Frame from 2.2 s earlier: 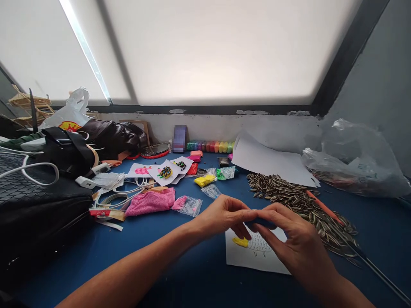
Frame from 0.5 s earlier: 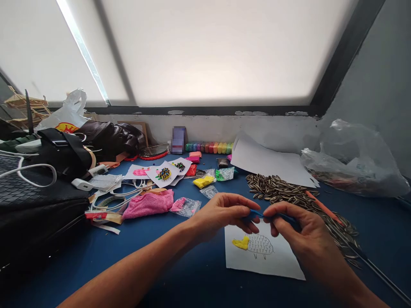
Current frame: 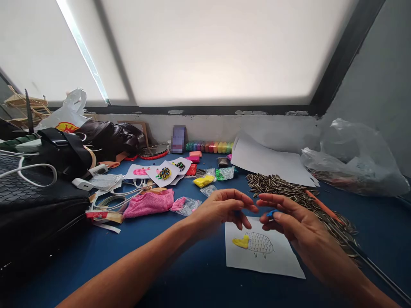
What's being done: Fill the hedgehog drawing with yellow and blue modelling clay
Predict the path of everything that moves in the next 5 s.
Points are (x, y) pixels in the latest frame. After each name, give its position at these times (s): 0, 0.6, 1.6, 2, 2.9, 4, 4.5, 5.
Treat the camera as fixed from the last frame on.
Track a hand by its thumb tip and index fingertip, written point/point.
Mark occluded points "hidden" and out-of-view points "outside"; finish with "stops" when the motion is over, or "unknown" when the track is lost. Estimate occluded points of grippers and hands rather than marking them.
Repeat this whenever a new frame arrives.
blue modelling clay: (270, 215) (260, 218) (258, 214) (255, 214) (276, 207) hidden hidden hidden
small clear zip bag for blue clay: (209, 190) (209, 190) (209, 190) (209, 190) (219, 192) (267, 197) (265, 211) (266, 188)
left hand: (251, 204)/(251, 205) (268, 226)/(271, 215) (266, 214)/(257, 221) (256, 204)/(256, 219) (219, 196)/(221, 196) (266, 181)/(259, 186) (272, 192)/(266, 197) (262, 175)/(254, 184)
right hand: (269, 208)/(258, 200) (253, 220)/(256, 218) (254, 220)/(264, 226) (259, 215)/(251, 209) (273, 204)/(267, 202) (276, 195)/(277, 208) (278, 196)/(278, 201) (281, 193)/(276, 194)

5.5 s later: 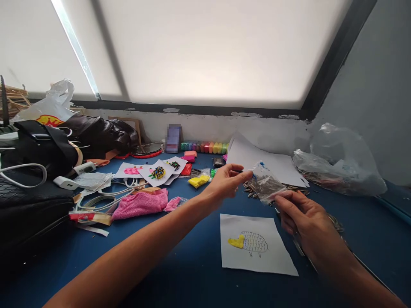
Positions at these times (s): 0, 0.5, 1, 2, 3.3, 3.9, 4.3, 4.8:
blue modelling clay: hidden (296, 210) (284, 215) (277, 195) (281, 192) (281, 192) (278, 194) (277, 194)
small clear zip bag for blue clay: (266, 184) (263, 207) (260, 204) (266, 196) (261, 191) (265, 193) (266, 196) (266, 197)
left hand: (254, 172)/(247, 171) (260, 196)/(256, 194) (273, 182)/(278, 194) (254, 198)/(255, 204) (245, 189)/(248, 192) (250, 191)/(251, 197) (250, 193)/(251, 200) (248, 196)/(250, 201)
right hand: (273, 194)/(270, 200) (272, 197)/(272, 205) (258, 208)/(259, 198) (277, 192)/(271, 195) (277, 191)/(277, 194) (272, 193)/(275, 196) (271, 195)/(272, 196) (270, 196)/(272, 196)

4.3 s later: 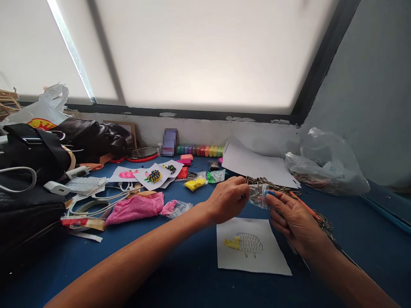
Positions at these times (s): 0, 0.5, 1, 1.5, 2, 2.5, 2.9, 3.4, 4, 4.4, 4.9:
blue modelling clay: (270, 194) (270, 195) (270, 199) (272, 199) (271, 199) (274, 198) (272, 198) (268, 203) (261, 206) (258, 203) (254, 201)
small clear zip bag for blue clay: (258, 196) (259, 196) (259, 204) (259, 204) (256, 206) (258, 205) (257, 197) (254, 206) (256, 196) (253, 201) (251, 203)
left hand: (244, 195)/(246, 201) (243, 197)/(245, 202) (245, 203)/(255, 206) (255, 200)/(251, 206) (252, 203)/(254, 200) (259, 201)/(266, 198) (247, 195)/(257, 195) (255, 198)/(259, 194) (249, 194)/(257, 191) (246, 196)/(253, 198) (244, 196)/(253, 197)
right hand: (263, 195)/(265, 196) (263, 196)/(265, 196) (256, 204)/(261, 196) (257, 204)/(264, 197) (256, 202)/(263, 196) (258, 199)/(264, 195) (258, 199)/(264, 196) (261, 207)/(255, 195) stops

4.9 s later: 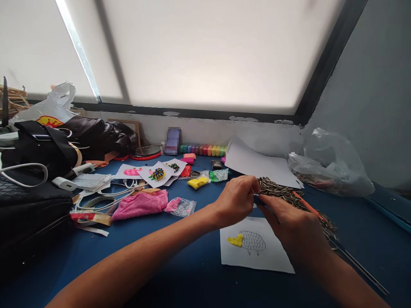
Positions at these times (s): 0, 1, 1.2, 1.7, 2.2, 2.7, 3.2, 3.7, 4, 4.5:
blue modelling clay: (258, 200) (259, 203) (263, 204) (274, 207) (288, 210) (290, 211) (281, 207) (273, 205) (268, 203) (258, 205)
small clear zip bag for blue clay: (255, 202) (258, 206) (256, 203) (255, 203) (255, 201) (250, 214) (252, 208) hidden hidden hidden
left hand: (247, 195)/(257, 196) (250, 201)/(258, 202) (248, 198)/(255, 199) (257, 192)/(261, 192) (266, 209)/(269, 207) (268, 200)/(271, 205) (269, 198)/(266, 197) (230, 178)/(235, 184) (219, 197)/(221, 195) (229, 200)/(232, 196)
right hand: (262, 205)/(258, 197) (266, 204)/(263, 206) (271, 206)/(256, 200) (265, 203)/(257, 199) (263, 201)/(260, 197) (265, 202)/(266, 206) (263, 201)/(262, 205) (267, 197)/(264, 199) (259, 203)/(259, 200) (257, 207)/(250, 205)

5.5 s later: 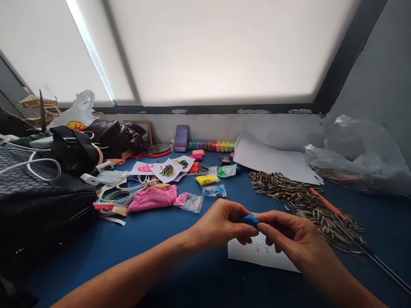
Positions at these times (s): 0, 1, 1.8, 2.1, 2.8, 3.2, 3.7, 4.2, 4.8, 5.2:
blue modelling clay: (251, 221) (257, 222) (259, 222) (260, 222) (257, 228) (263, 222) (267, 223) (264, 228) (265, 232) (265, 227)
left hand: (269, 233)/(259, 223) (272, 231)/(261, 232) (270, 210)/(258, 223) (277, 235)/(262, 226) (266, 240)/(261, 230) (264, 232)/(261, 217) (259, 233)/(277, 232) (272, 234)/(266, 231) (278, 234)/(262, 236) (269, 231)/(264, 225)
right hand: (256, 222)/(247, 222) (260, 222)/(254, 218) (265, 220)/(262, 226) (265, 215)/(264, 230) (260, 222)/(258, 224) (263, 217)/(261, 218) (264, 218)/(260, 217) (263, 220)/(255, 219) (261, 220)/(255, 225) (264, 217)/(263, 228)

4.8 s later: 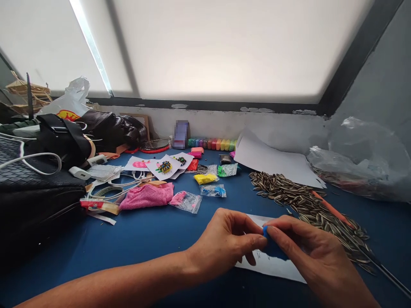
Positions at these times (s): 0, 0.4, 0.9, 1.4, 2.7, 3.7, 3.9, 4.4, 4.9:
blue modelling clay: (272, 240) (271, 234) (271, 241) (266, 235) (268, 243) (261, 232) (260, 235) (259, 232) (257, 241)
left hand: (289, 245)/(267, 244) (276, 239)/(268, 231) (272, 244)/(264, 246) (275, 230)/(262, 235) (275, 261)/(265, 252) (279, 245)/(266, 238) (277, 235)/(265, 236) (277, 228)/(265, 234) (279, 228)/(264, 237)
right hand: (268, 227)/(259, 230) (270, 223)/(268, 234) (269, 223)/(269, 240) (275, 219)/(265, 233) (267, 228)/(265, 236) (269, 225)/(264, 232) (271, 227)/(263, 231) (265, 229)/(264, 221) (265, 230)/(256, 224)

